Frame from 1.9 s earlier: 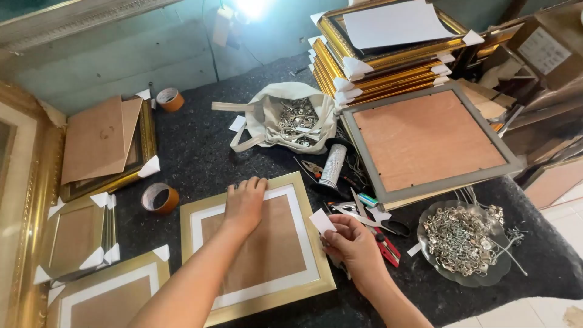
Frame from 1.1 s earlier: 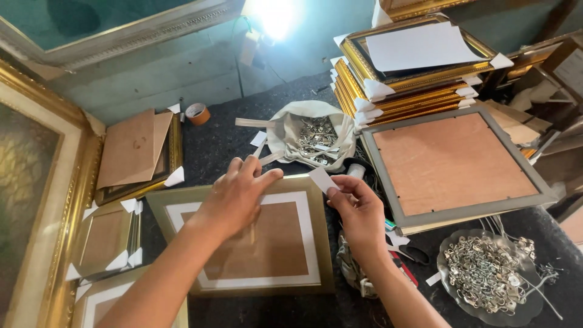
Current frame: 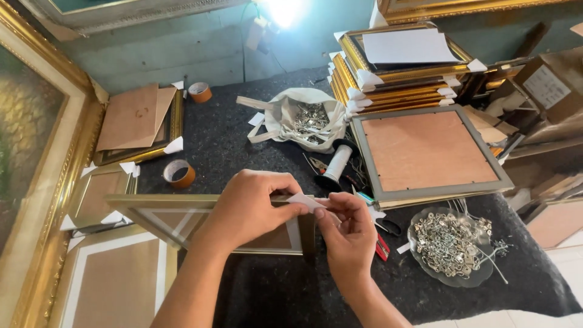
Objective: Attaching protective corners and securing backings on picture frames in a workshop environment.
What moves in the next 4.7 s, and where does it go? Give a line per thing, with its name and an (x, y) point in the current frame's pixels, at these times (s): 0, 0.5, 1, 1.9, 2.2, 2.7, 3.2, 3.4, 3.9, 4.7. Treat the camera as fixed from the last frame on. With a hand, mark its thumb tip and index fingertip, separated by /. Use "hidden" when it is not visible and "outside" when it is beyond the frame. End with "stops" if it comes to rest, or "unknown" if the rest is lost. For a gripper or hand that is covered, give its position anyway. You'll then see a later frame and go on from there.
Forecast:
gold picture frame with white mat: (223, 223) (224, 226) (216, 234) (220, 229) (219, 227) (211, 227) (201, 238) (198, 244) (190, 274) (191, 293)
white paper corner protector: (306, 202) (310, 200) (304, 218) (307, 216) (306, 214) (306, 213) (303, 230) (304, 239) (307, 281) (307, 319)
metal stapler with orange tips: hidden hidden hidden hidden hidden (353, 187) (371, 198) (376, 240) (342, 255) (326, 295)
red utility knife: (381, 247) (381, 247) (381, 247) (367, 224) (364, 236) (358, 265) stops
left hand: (306, 208)/(300, 205) (314, 207)/(293, 205) (309, 223)/(317, 218) (313, 220)/(306, 217) (312, 220)/(306, 214) (311, 218)/(306, 215) (308, 237)/(304, 230) (309, 246)/(306, 236) (308, 284)/(307, 273) (303, 318)/(304, 297)
right hand: (320, 212)/(332, 198) (306, 244)/(323, 206) (313, 227)/(309, 217) (350, 239)/(364, 212) (356, 230)/(356, 223) (356, 200)/(351, 204) (367, 185)/(369, 178) (374, 204)/(358, 204) (333, 262)/(324, 241) (320, 321)/(304, 269)

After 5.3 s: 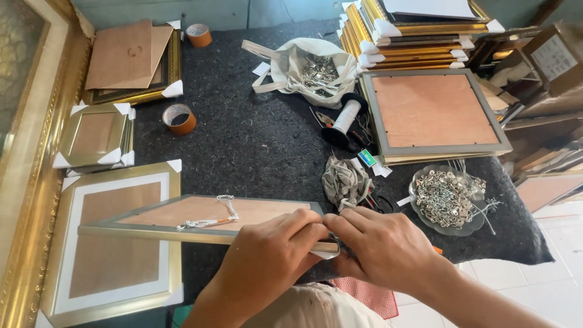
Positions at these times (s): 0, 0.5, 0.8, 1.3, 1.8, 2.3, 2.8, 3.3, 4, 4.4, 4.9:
gold picture frame with white mat: (211, 223) (207, 212) (210, 179) (232, 154) (237, 151) (235, 157) (231, 161) (233, 166) (222, 179) (198, 204) (187, 241)
white paper corner protector: (325, 252) (326, 231) (328, 181) (326, 148) (325, 141) (323, 147) (322, 153) (328, 155) (318, 184) (305, 230) (294, 272)
metal stapler with orange tips: (351, 239) (352, 204) (375, 204) (366, 145) (365, 159) (363, 165) (355, 161) (348, 172) (357, 214) (355, 218) (304, 251)
left hand: (322, 251)/(323, 231) (328, 229)/(317, 228) (327, 189)/(312, 187) (324, 146)/(313, 148) (326, 136)/(314, 136) (322, 143)/(315, 139) (326, 149)/(313, 143) (326, 155)/(308, 141) (316, 183)/(312, 174) (304, 237)/(299, 224) (294, 281)/(289, 263)
right hand: (329, 255)/(329, 222) (348, 224)/(327, 190) (367, 170)/(367, 178) (336, 144)/(328, 142) (330, 138)/(330, 137) (330, 141)/(330, 148) (333, 145)/(326, 143) (328, 161)/(324, 146) (337, 190)/(326, 180) (342, 188)/(350, 204) (300, 288)/(284, 238)

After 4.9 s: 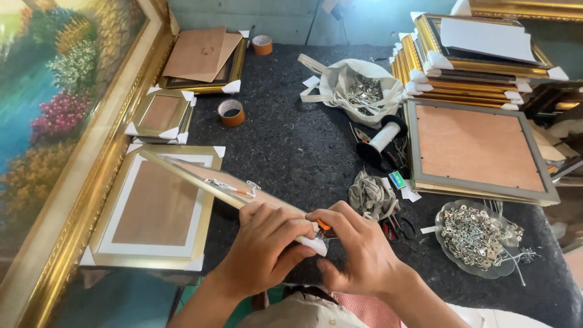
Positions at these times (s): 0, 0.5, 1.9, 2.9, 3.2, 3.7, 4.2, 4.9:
gold picture frame with white mat: (232, 196) (226, 202) (247, 177) (314, 144) (280, 85) (280, 88) (280, 93) (275, 91)
white paper corner protector: (313, 244) (310, 252) (328, 202) (422, 166) (371, 134) hidden hidden hidden
white paper corner protector: hidden hidden hidden hidden hidden hidden (376, 179) (381, 125)
metal stapler with orange tips: (326, 230) (319, 238) (354, 215) (430, 180) (404, 202) (404, 192) (392, 183) (397, 138)
left hand: (313, 249)/(310, 238) (309, 254)/(308, 244) (308, 200)/(320, 189) (250, 73)/(246, 104) (306, 25)/(276, 54) (326, 64)/(296, 69) (327, 82)/(300, 76) (337, 77)/(320, 66)
right hand: (317, 258)/(310, 216) (315, 265)/(311, 227) (334, 208)/(328, 198) (432, 166)/(426, 160) (413, 167)/(407, 159) (401, 192)/(397, 185) (385, 183)/(383, 173) (382, 132)/(380, 137)

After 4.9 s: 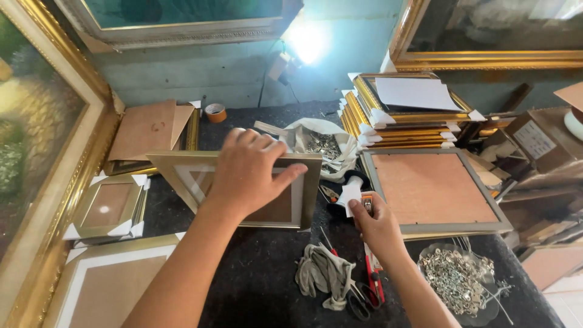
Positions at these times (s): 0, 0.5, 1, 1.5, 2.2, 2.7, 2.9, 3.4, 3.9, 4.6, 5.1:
gold picture frame with white mat: (241, 190) (239, 187) (239, 187) (239, 185) (233, 187) (231, 190) (230, 191) (228, 193) (225, 196) (213, 248) (221, 259)
white paper corner protector: (350, 196) (317, 162) (312, 159) (312, 155) (310, 163) (311, 171) (310, 172) (308, 171) (313, 179) (309, 273) (309, 298)
metal stapler with orange tips: (368, 208) (341, 172) (339, 168) (329, 193) (328, 182) (337, 205) (345, 193) (341, 200) (336, 217) (354, 261) (333, 283)
left hand: (302, 169)/(283, 157) (314, 182)/(298, 158) (303, 164)/(298, 157) (309, 158)/(299, 149) (306, 167)/(299, 162) (308, 172)/(315, 162) (311, 173)/(315, 162) (307, 174)/(305, 167) (308, 182)/(314, 171) (301, 267)/(307, 261) (305, 289)/(308, 277)
right hand: (352, 204)/(351, 207) (321, 172)/(328, 171) (315, 170)/(326, 164) (315, 188)/(318, 169) (310, 177)/(320, 159) (308, 182)/(314, 172) (311, 188)/(326, 167) (315, 180)/(321, 174) (317, 186)/(315, 181) (342, 237)/(350, 248) (325, 291)/(312, 254)

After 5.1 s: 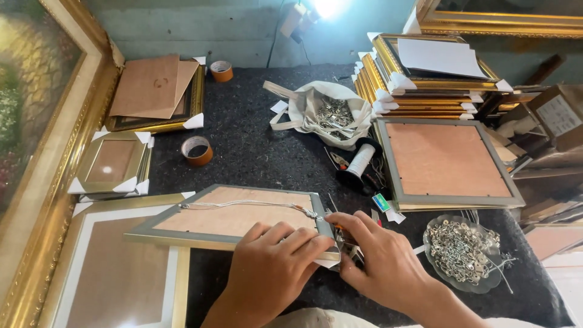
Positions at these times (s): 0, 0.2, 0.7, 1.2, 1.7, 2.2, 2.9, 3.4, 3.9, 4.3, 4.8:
gold picture frame with white mat: (237, 219) (238, 220) (238, 218) (239, 213) (237, 159) (252, 140) (259, 140) (262, 141) (260, 145) (261, 145) (237, 162)
white paper corner protector: (328, 261) (328, 261) (328, 257) (331, 253) (331, 173) (334, 136) (335, 123) (337, 123) (341, 126) (345, 131) (330, 174)
metal stapler with orange tips: (351, 248) (355, 251) (373, 240) (369, 234) (378, 188) (373, 142) (369, 142) (371, 146) (357, 139) (362, 140) (364, 188)
left hand: (324, 252)/(327, 240) (323, 252)/(328, 243) (316, 251)/(325, 238) (326, 245)/(319, 239) (326, 176)/(324, 173) (330, 131)/(325, 129) (328, 111)/(330, 109) (331, 119)/(333, 111) (337, 127)/(331, 112) (339, 129)/(343, 121) (324, 176)/(328, 158)
right hand: (341, 255)/(329, 218) (344, 260)/(327, 220) (328, 259)/(329, 223) (331, 246)/(328, 225) (373, 179)/(377, 185) (347, 137)/(342, 129) (340, 118)/(342, 121) (340, 119)/(346, 132) (339, 132)/(340, 117) (339, 139)/(343, 128) (355, 166)/(342, 144)

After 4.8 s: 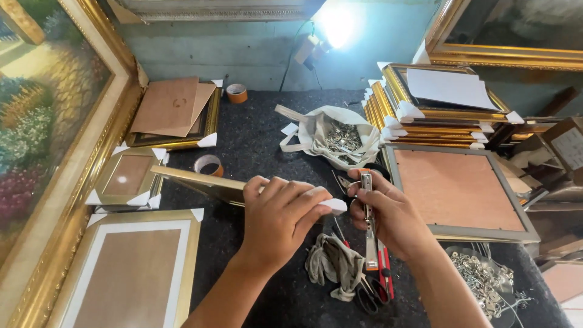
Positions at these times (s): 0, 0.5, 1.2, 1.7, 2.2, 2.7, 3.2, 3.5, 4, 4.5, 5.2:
gold picture frame with white mat: (246, 190) (240, 221) (238, 222) (239, 219) (242, 205) (284, 175) (280, 191) (285, 197) (273, 166) (260, 178) (261, 178)
white paper corner protector: (334, 206) (326, 251) (324, 256) (324, 254) (327, 225) (364, 153) (362, 182) (372, 203) (364, 211) hidden hidden
metal stapler with orange tips: (368, 219) (345, 230) (326, 241) (324, 242) (352, 231) (384, 165) (381, 195) (389, 218) (408, 240) (412, 250) (414, 263)
left hand: (328, 207)/(333, 190) (321, 256)/(318, 245) (322, 258)/(317, 246) (321, 256)/(316, 247) (312, 226)/(318, 216) (300, 248)/(273, 219) (227, 219)/(186, 209) (231, 193)/(217, 188) (277, 160)/(244, 143) (282, 175)/(264, 160) (289, 178)/(260, 159)
right hand: (360, 197)/(349, 174) (344, 242)/(338, 230) (322, 257)/(315, 228) (324, 263)/(316, 233) (327, 230)/(326, 214) (367, 158)/(363, 152) (364, 189)/(362, 179) (372, 208)/(372, 199) (393, 216)/(402, 205) (404, 252)/(411, 251) (399, 256)/(399, 264)

